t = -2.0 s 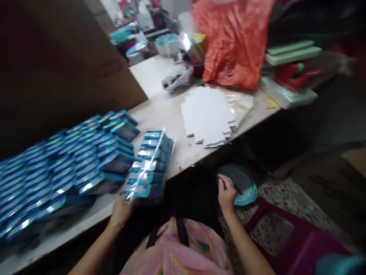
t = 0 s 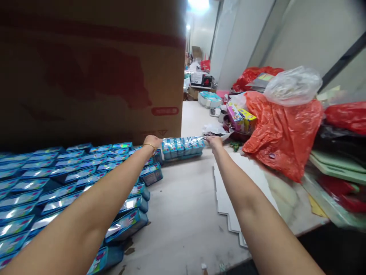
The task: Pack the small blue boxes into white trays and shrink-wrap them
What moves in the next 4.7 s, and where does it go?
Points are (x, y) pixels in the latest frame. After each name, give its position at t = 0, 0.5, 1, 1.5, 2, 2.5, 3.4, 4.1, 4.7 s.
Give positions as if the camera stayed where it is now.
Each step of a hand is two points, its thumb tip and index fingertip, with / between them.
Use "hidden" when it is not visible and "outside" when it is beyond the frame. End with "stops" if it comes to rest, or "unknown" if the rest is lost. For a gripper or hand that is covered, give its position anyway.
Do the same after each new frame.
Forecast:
white and teal cardboard tray: (252, 191) (244, 187) (213, 214) (193, 236) (191, 230) (188, 234) (187, 230) (186, 224) (177, 225)
left hand: (163, 141)/(161, 143) (184, 218)/(186, 201) outside outside outside outside outside outside outside

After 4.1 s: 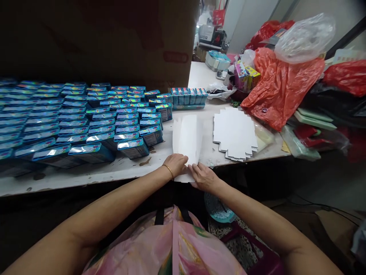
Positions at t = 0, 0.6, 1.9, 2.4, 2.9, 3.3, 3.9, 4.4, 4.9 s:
white and teal cardboard tray: (188, 142) (181, 139) (181, 138) (181, 137) (183, 136) (182, 135) (184, 135) (184, 134) (180, 141)
left hand: (186, 164)/(185, 163) (186, 164)/(187, 164) (173, 164)/(182, 150) (167, 165)/(167, 155) (171, 156)/(172, 150) (175, 155)/(171, 155) (173, 158)/(176, 154) (180, 158)/(180, 161) (180, 169)/(181, 170)
right hand: (191, 181)/(189, 165) (196, 165)/(190, 151) (190, 159)/(189, 160) (188, 160)/(188, 160) (187, 155)/(186, 154) (185, 156)/(182, 148) (183, 158)/(183, 152) (187, 157)/(185, 159) (204, 139)/(200, 137)

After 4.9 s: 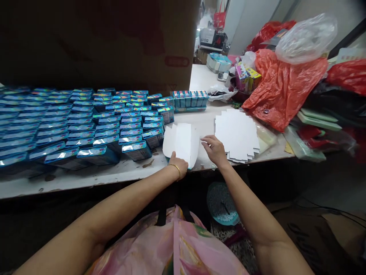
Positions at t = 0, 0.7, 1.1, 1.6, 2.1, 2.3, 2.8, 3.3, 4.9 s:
white and teal cardboard tray: (182, 144) (182, 161) (182, 175) (183, 176) (183, 176) (182, 177) (183, 177) (184, 178) (188, 147)
left hand: (182, 171)/(182, 172) (177, 145)/(173, 133) (171, 151)/(176, 146) (180, 153)/(183, 155) unknown
right hand: (204, 142)/(201, 139) (199, 147)/(195, 141) (198, 153)/(191, 146) (196, 149)/(193, 145) (194, 151)/(191, 150) (195, 151)/(194, 142) (191, 148)/(192, 147) (189, 146)/(192, 153) (197, 159)/(197, 158)

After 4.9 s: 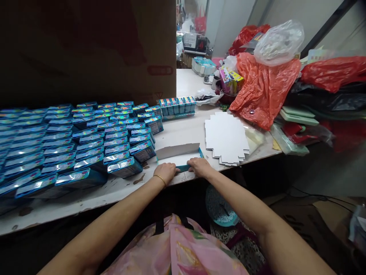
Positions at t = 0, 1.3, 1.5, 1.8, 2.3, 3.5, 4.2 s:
white and teal cardboard tray: (180, 158) (184, 163) (181, 165) (178, 167) (180, 164) hidden (169, 169)
bunch of small blue boxes: (142, 145) (142, 145) (142, 145) (142, 145) (142, 145) (140, 142) (171, 147)
left hand: (180, 170)/(174, 172) (182, 175)/(176, 174) (180, 168)/(175, 167) (167, 156)/(169, 158) (118, 177)/(92, 165) unknown
right hand: (190, 169)/(190, 167) (193, 171)/(195, 169) (191, 168)/(192, 163) (186, 152)/(185, 153) (142, 158)/(137, 131) (140, 152)/(131, 127) (169, 156)/(163, 134)

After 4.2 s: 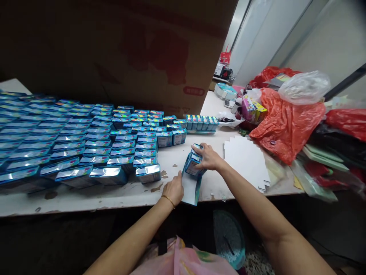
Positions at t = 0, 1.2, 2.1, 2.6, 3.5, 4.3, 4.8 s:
white and teal cardboard tray: (192, 182) (188, 179) (192, 177) (192, 176) (193, 174) (199, 175) (203, 174)
bunch of small blue boxes: (178, 135) (175, 130) (192, 178) (191, 175) (196, 174) (202, 177) (201, 175)
right hand: (194, 168)/(192, 146) (174, 138)/(169, 120) (188, 197)/(192, 166) (179, 193)/(180, 165) (196, 188)/(191, 175) (198, 195)/(191, 182) (193, 196)/(195, 167)

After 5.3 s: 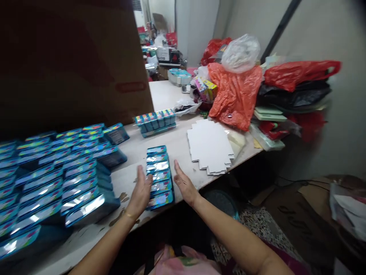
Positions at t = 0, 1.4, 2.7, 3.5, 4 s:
clear plastic shrink sleeve: hidden (225, 117) (187, 164) (159, 165) (154, 170)
right hand: (175, 175)/(178, 159) (246, 116)/(244, 119) (193, 178)/(190, 176) (168, 170)/(172, 173) (160, 179)/(165, 181)

